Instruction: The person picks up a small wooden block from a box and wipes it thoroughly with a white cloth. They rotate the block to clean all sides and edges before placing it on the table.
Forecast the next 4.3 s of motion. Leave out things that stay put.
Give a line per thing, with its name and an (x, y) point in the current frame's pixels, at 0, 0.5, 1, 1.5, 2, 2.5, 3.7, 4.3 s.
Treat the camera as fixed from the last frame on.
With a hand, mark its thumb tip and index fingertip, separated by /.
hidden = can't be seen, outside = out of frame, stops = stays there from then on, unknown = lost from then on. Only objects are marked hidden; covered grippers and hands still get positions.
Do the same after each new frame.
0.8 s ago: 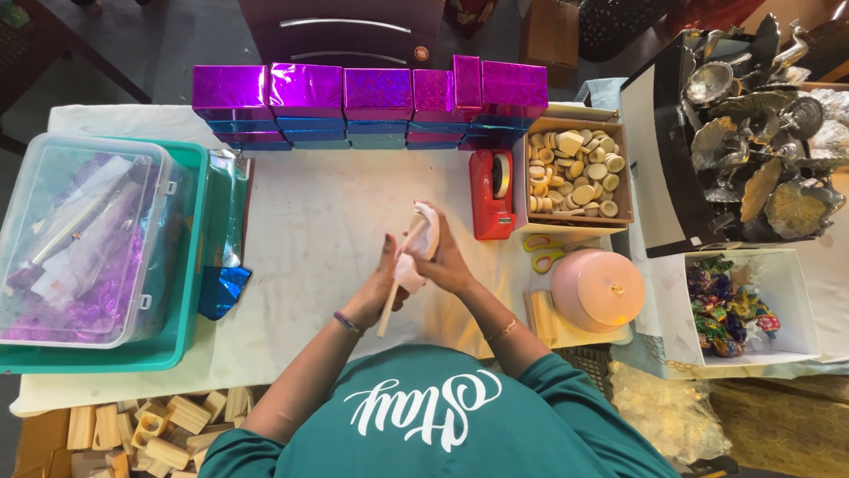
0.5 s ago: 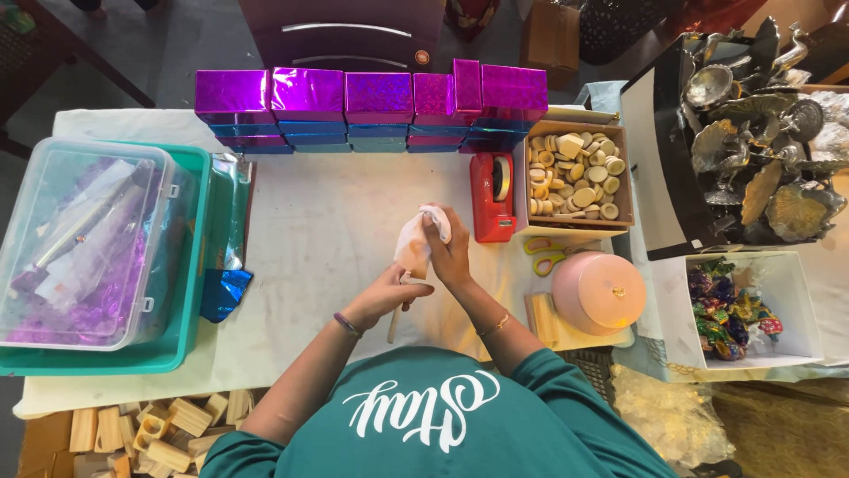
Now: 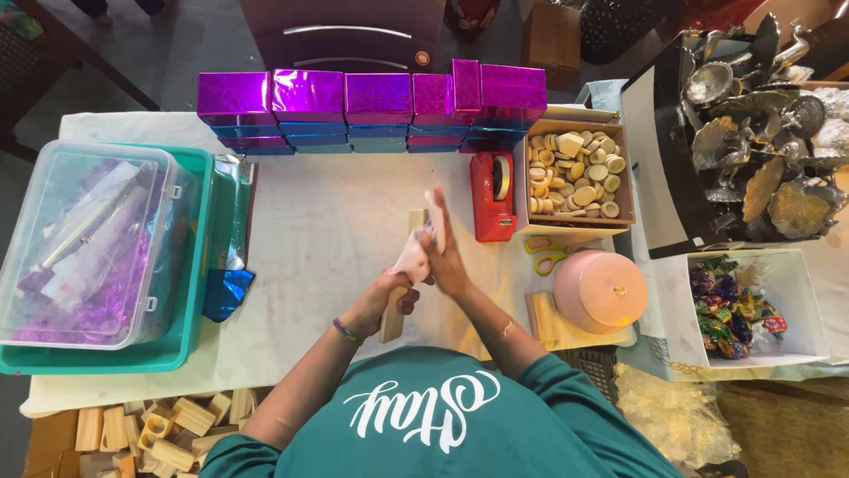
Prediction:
small wooden block box with swivel lid: (402, 281) (405, 279) (402, 281) (408, 278) (418, 275) (424, 273) (385, 265) (384, 277)
white cloth: (418, 254) (433, 248) (424, 247) (430, 233) (435, 229) (437, 237) (424, 280) (422, 287)
left hand: (410, 283)/(419, 276) (387, 246)/(425, 267) (383, 246)/(417, 270) (416, 271)/(415, 280) (426, 270)/(418, 292) (442, 286)/(429, 284) (313, 446)/(318, 429) (317, 440)/(323, 429)
right hand: (420, 241)/(436, 196) (422, 247)/(425, 206) (419, 236)/(434, 190) (422, 231)/(439, 196) (440, 225)/(439, 206) (449, 229)/(440, 216) (412, 289)/(426, 260) (410, 294)/(424, 268)

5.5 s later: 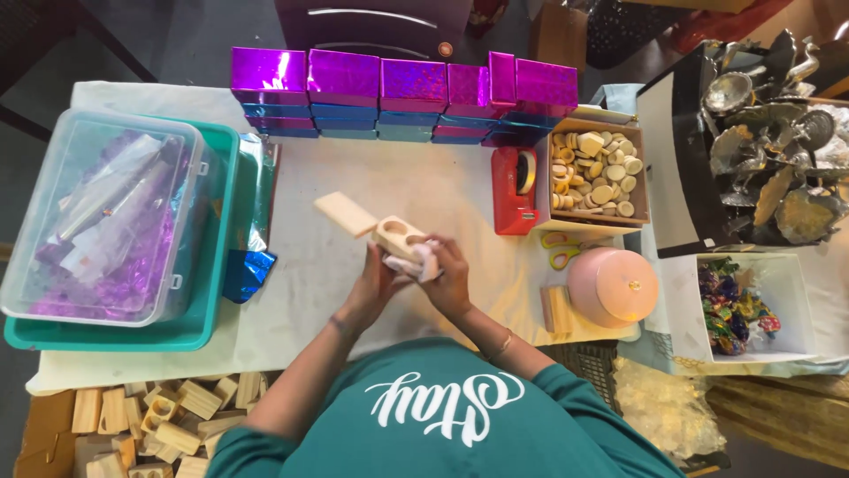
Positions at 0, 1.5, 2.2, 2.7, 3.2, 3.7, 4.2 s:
small wooden block box with swivel lid: (378, 228) (413, 228) (422, 229) (420, 229) (404, 216) (413, 222) (373, 228)
white cloth: (418, 263) (417, 245) (433, 254) (426, 246) (413, 257) (414, 269) (471, 245)
left hand: (376, 247)/(401, 240) (405, 228)/(418, 230) (420, 234)/(423, 229) (412, 232)/(422, 228) (392, 223)/(410, 223) (422, 236)/(413, 221) (387, 226)/(390, 233)
right hand: (409, 263)/(427, 241) (420, 255)/(415, 242) (422, 251)/(422, 246) (424, 250)/(424, 249) (412, 272)/(410, 266) (415, 275)/(415, 274) (503, 245)/(509, 234)

